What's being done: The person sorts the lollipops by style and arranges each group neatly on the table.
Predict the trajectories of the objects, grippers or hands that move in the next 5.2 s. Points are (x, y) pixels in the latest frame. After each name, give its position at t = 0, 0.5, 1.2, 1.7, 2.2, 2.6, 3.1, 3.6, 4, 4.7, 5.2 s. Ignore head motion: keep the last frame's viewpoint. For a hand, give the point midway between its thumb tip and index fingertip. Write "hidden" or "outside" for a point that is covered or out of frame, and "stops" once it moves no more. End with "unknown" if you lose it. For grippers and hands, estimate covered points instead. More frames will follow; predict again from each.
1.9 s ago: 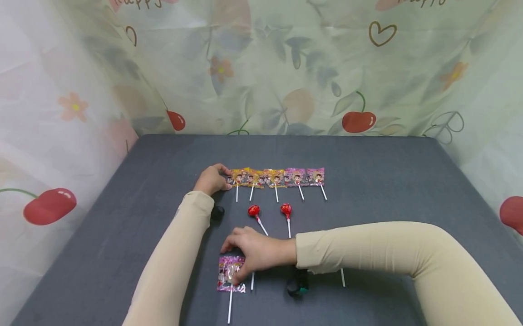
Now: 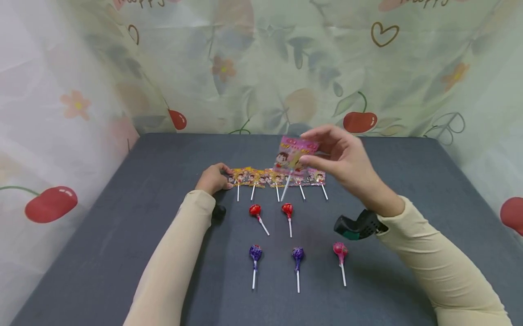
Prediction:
flat lollipop in pink packet: (295, 158) (337, 143) (339, 174) stops
left hand: (233, 179) (233, 179) (233, 179) (233, 179) (233, 179) (233, 179) (232, 176) (246, 165) (257, 203) (263, 209) (268, 215)
right hand: (299, 151) (338, 132) (337, 164) (336, 169) stops

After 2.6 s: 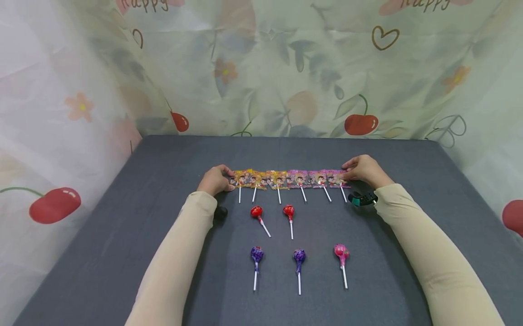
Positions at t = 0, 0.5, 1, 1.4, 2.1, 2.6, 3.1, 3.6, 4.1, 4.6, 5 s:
red round lollipop: (290, 216) (290, 216) (290, 216) (290, 216) (290, 216) (290, 216) (290, 216) (290, 216) (290, 216) (286, 216) (278, 219)
left hand: (234, 181) (233, 178) (247, 167) (258, 205) (264, 210) (270, 217) stops
right hand: (338, 173) (338, 173) (340, 173) (340, 173) (340, 173) (340, 173) (339, 172) (313, 162) (285, 205) (282, 210) (275, 212)

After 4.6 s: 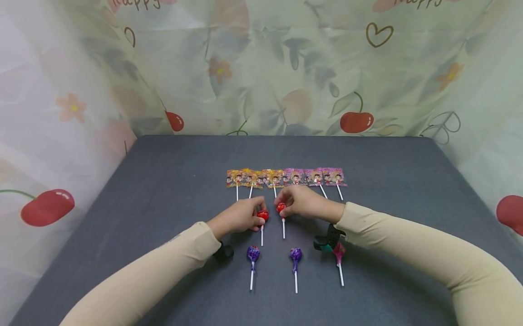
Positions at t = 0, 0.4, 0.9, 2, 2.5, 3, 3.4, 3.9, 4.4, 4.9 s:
purple round lollipop: (296, 261) (296, 261) (296, 261) (296, 261) (296, 261) (296, 261) (296, 261) (294, 260) (290, 226) (286, 219)
right hand: (278, 208) (271, 211) (272, 213) (271, 214) (272, 213) (280, 223) (289, 247) (291, 253) (287, 220) (283, 212)

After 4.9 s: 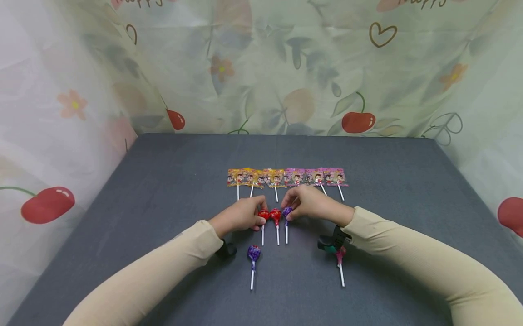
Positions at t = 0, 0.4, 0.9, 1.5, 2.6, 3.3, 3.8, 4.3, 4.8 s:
purple round lollipop: (254, 259) (254, 259) (254, 259) (254, 259) (254, 259) (255, 261) (284, 219) (298, 216) (296, 219)
right hand: (284, 212) (283, 214) (283, 214) (282, 214) (254, 247) (255, 252) (283, 212) (295, 208) (293, 211)

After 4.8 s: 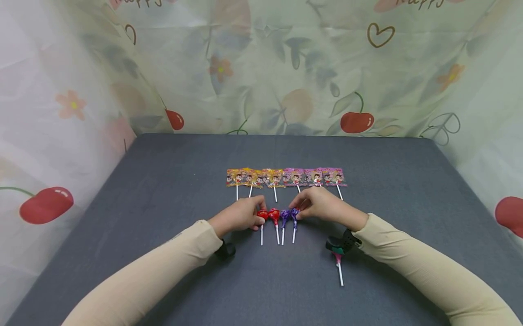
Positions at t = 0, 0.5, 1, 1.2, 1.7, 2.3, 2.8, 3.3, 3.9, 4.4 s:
pink round lollipop: (338, 257) (338, 257) (338, 257) (338, 257) (338, 257) (338, 253) (327, 222) (311, 215) (308, 218) (308, 219)
right hand: (292, 211) (292, 211) (295, 207) (300, 206) (317, 227) (328, 244) (322, 214) (307, 206) (303, 209) (302, 210)

